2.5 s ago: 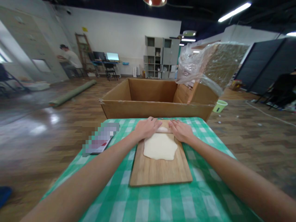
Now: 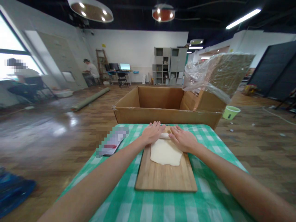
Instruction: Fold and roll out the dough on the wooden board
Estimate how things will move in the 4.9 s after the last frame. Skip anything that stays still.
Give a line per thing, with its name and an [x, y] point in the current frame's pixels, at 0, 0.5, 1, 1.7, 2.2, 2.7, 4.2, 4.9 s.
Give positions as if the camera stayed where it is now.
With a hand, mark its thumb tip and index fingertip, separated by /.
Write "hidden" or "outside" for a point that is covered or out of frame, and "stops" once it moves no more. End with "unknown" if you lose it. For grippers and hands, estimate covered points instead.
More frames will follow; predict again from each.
wooden rolling pin: [165, 136] [166, 133] [169, 142] [167, 133] [166, 133] [165, 133] [165, 131] [166, 138]
left hand: [161, 130]/[163, 127] [163, 128]/[165, 125] [169, 149]/[162, 134] [161, 128]/[163, 125] [159, 131]/[162, 128] [160, 130]/[161, 127] [161, 127]/[164, 123] [163, 137]/[160, 130]
right hand: [169, 135]/[169, 130] [169, 131]/[170, 129] [179, 142]/[177, 136] [172, 124]/[171, 123] [170, 129]/[170, 128] [169, 127]/[170, 128] [167, 123]/[169, 126] [169, 138]/[174, 130]

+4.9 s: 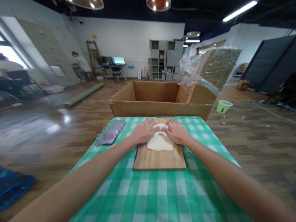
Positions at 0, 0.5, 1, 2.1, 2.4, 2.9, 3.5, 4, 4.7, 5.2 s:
wooden rolling pin: [160, 129] [162, 134] [160, 125] [162, 128] [161, 134] [160, 137] [160, 136] [160, 149] [161, 140] [163, 151]
left hand: [158, 128]/[155, 122] [159, 143]/[155, 129] [158, 122]/[156, 119] [163, 126]/[157, 126] [162, 139]/[156, 125] [162, 150]/[156, 132] [160, 130]/[159, 129] [160, 160]/[158, 140] [163, 140]/[159, 130] [164, 173]/[161, 146]
right hand: [163, 128]/[168, 121] [167, 145]/[171, 130] [164, 121]/[167, 122] [163, 129]/[167, 123] [164, 142]/[168, 127] [166, 128]/[164, 126] [164, 133]/[164, 130] [163, 159]/[162, 140] [163, 136]/[162, 129] [164, 169]/[165, 144]

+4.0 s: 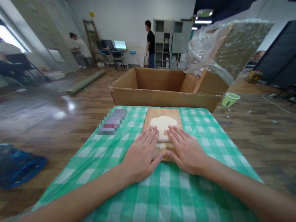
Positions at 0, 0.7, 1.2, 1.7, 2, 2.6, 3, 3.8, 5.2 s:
wooden rolling pin: [163, 140] [164, 131] [167, 143] [165, 126] [165, 135] [163, 144] [165, 133] [169, 149] [174, 116]
left hand: [163, 152]/[161, 131] [166, 131]/[162, 121] [167, 165]/[164, 138] unknown
right hand: [166, 151]/[166, 131] [167, 127]/[165, 119] [167, 161]/[168, 135] [167, 124]/[166, 118] [167, 141]/[166, 126] [164, 131]/[160, 123] [165, 135]/[160, 123] [164, 152]/[160, 133] [176, 126]/[176, 128]

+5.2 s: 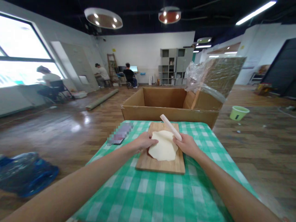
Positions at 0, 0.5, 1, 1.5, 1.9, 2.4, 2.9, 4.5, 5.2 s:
wooden rolling pin: [173, 129] [181, 128] [181, 132] [174, 132] [162, 147] [164, 143] [164, 139] [165, 142] [165, 136]
left hand: [158, 142]/[156, 142] [165, 137]/[165, 136] [158, 137]/[158, 134] [149, 129]/[151, 128] [157, 139]/[159, 138] [162, 135]/[163, 132] [162, 131]/[162, 131] [163, 142]/[159, 133] [163, 130]/[163, 127]
right hand: [175, 139]/[175, 141] [177, 134]/[178, 135] [177, 141]/[180, 142] [176, 138]/[180, 143] [165, 152]/[170, 151] [166, 136]/[169, 133] [168, 133]/[168, 133] [168, 138]/[171, 134] [166, 131]/[167, 127]

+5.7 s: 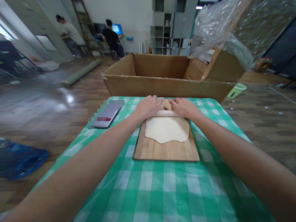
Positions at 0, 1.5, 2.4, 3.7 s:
wooden rolling pin: [166, 113] [166, 109] [167, 120] [167, 113]
left hand: [162, 106]/[158, 103] [162, 92]/[159, 96] [166, 117]/[159, 108] [164, 106]/[163, 103]
right hand: [171, 106]/[171, 104] [173, 98]/[169, 93] [170, 115]/[175, 111] [173, 107]/[172, 106]

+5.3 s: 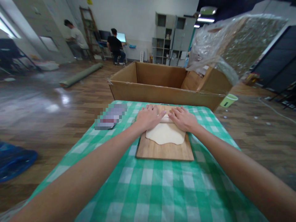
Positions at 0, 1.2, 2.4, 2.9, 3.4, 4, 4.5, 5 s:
wooden rolling pin: [166, 120] [165, 117] [167, 135] [166, 119] [167, 121] [168, 138] [164, 141] [165, 156]
left hand: [165, 114]/[158, 111] [165, 109]/[162, 107] [171, 154]/[163, 129] [165, 115]/[163, 110] [165, 119]/[160, 114] [164, 162]/[161, 136] [157, 173]/[161, 146] [155, 115]/[155, 112]
right hand: [170, 115]/[171, 111] [168, 114]/[164, 108] [172, 157]/[175, 132] unknown

